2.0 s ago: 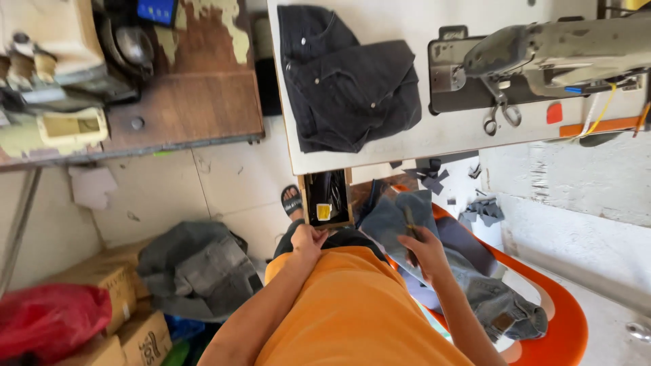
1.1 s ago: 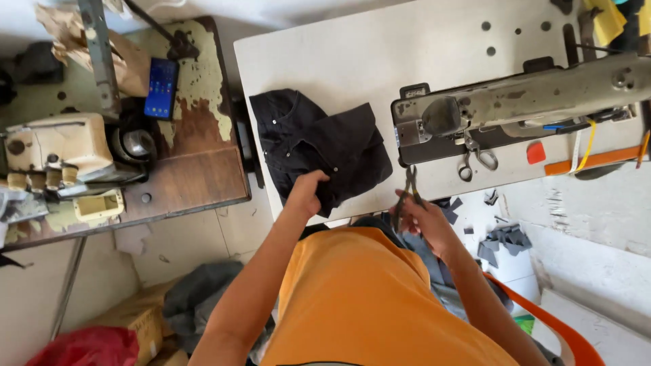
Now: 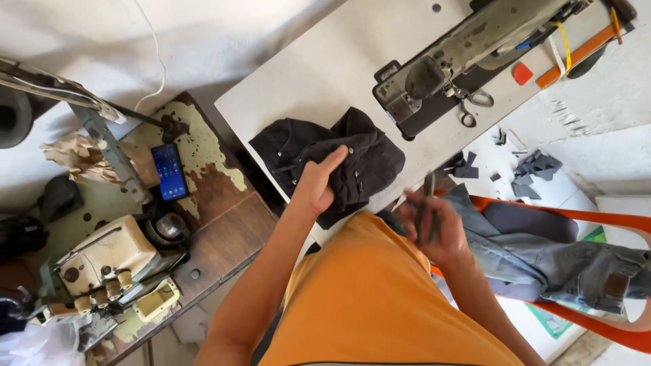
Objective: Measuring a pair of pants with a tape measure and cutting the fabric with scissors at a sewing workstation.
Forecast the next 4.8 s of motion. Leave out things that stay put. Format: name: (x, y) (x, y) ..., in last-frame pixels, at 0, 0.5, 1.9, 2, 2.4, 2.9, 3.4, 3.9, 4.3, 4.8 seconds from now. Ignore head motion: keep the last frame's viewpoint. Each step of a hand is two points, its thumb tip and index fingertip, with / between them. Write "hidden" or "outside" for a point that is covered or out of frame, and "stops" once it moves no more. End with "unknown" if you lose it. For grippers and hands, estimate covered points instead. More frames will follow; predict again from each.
black pants: (331, 165) (328, 163) (323, 160) (324, 159) (323, 160) (326, 158) (321, 155) (326, 157) (345, 157) (358, 160)
black and yellow pliers: (427, 203) (406, 165) (389, 159) (391, 158) (386, 161) (422, 161) (374, 157) (400, 146) (436, 134) (439, 104)
left hand: (357, 155)/(346, 148) (363, 158)/(345, 147) (362, 160)/(361, 161) (366, 159)/(364, 160) (374, 161)/(374, 156) (368, 159)/(357, 149) (368, 159)/(379, 160) (376, 163)/(375, 158) (343, 178)/(337, 187) (302, 178)/(302, 173)
right hand: (425, 204)/(406, 198) (396, 175)/(400, 158) (390, 164)/(394, 143) (387, 160)/(397, 150) (373, 174)/(386, 178) (409, 170)/(405, 167) (365, 176)/(378, 147) (382, 164)/(385, 167) (414, 154)/(420, 156) (418, 130)/(427, 129)

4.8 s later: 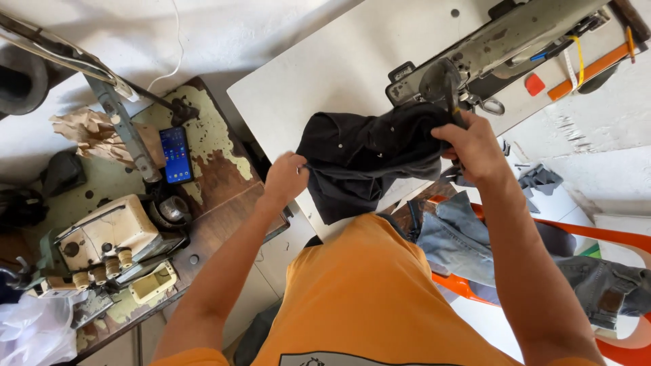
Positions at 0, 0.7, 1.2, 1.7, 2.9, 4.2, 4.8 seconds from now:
black pants: (364, 158) (371, 106) (335, 139) (333, 141) (328, 133) stops
black and yellow pliers: (454, 105) (431, 176) (425, 194) (381, 172) (362, 153) (372, 164) (371, 166)
left hand: (308, 170)/(307, 166) outside (319, 174)/(328, 165) (328, 156)/(309, 153) (343, 159)/(324, 140) (342, 162)/(331, 149) (344, 162)/(333, 152)
right hand: (430, 129)/(438, 129) (401, 186)/(406, 177) (418, 201)/(408, 187) (373, 177)/(377, 191) (375, 155)/(364, 136) (386, 175)/(384, 143) (394, 185)/(385, 147)

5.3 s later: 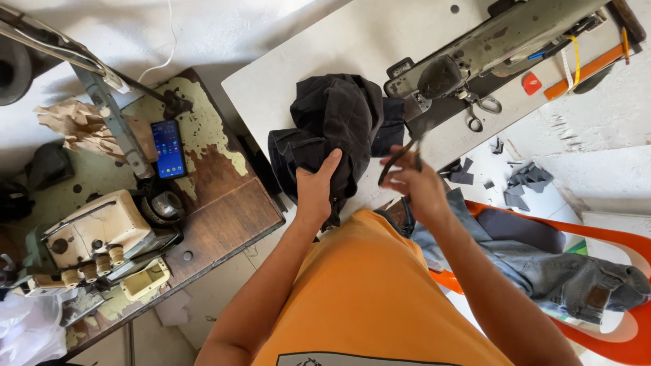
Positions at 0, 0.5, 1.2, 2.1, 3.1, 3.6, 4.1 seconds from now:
black pants: (334, 132) (333, 137) (352, 106) (320, 122) (305, 143) (310, 143) (319, 140)
black and yellow pliers: (404, 158) (437, 162) (443, 123) stops
metal tailor scissors: (477, 106) (477, 106) (477, 106) (477, 106) (476, 127) (435, 207) (421, 203)
left hand: (339, 155)/(327, 147) (322, 155)/(314, 166) (323, 167)/(327, 166) outside (392, 176)/(387, 167) (392, 170)/(392, 171) (392, 167)/(393, 170)
right hand: (394, 181)/(391, 151) (424, 173)/(429, 165) (325, 159)/(320, 161) (376, 270)/(417, 263) (467, 130)/(463, 128) (425, 191)/(420, 193) (410, 184)/(405, 192)

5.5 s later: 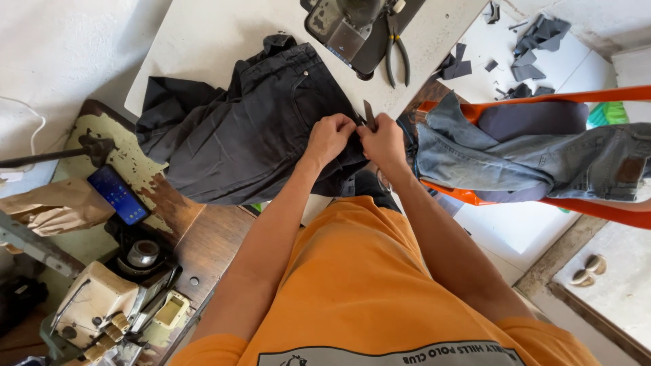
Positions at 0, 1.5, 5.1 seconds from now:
black pants: (252, 127) (260, 126) (262, 118)
left hand: (352, 123)/(355, 125) (353, 121)/(353, 124) (304, 97)/(302, 98)
right hand: (363, 130)/(369, 134) (371, 139)/(382, 141) unknown

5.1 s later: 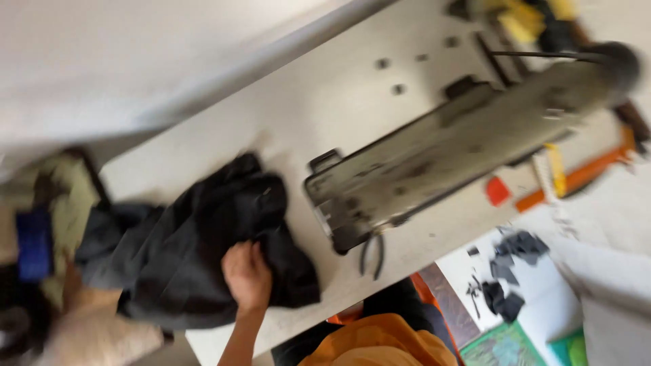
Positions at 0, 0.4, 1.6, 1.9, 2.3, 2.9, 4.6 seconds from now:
black pants: (198, 249) (203, 274) (256, 323) (256, 317) (254, 311) (239, 322) hidden
metal tailor scissors: hidden hidden (395, 317) (396, 307) (394, 317) (352, 357) outside
left hand: (253, 246)/(252, 244) (248, 260)/(252, 258) (350, 347)/(352, 344) (345, 353)/(348, 349) (334, 348)/(336, 344) (279, 221)/(279, 215) unknown

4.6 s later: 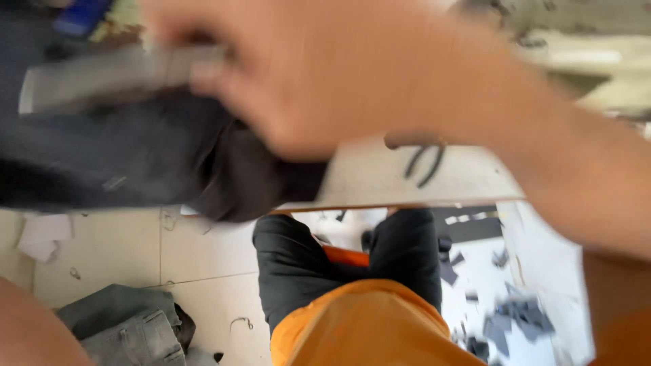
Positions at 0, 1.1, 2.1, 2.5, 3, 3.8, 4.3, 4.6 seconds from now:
black pants: hidden (250, 164) (211, 218) (297, 113) (294, 154) stops
metal tailor scissors: (153, 71) (401, 218) (348, 220) (458, 187) (443, 198) (402, 171) (400, 152) (403, 155)
right hand: (254, 84)/(213, 70) (357, 224)/(372, 201) (324, 260)/(329, 251) (419, 182)/(421, 183) (446, 176)/(421, 183) (392, 182)/(400, 192) (396, 164)/(402, 169) (399, 167)/(406, 170)

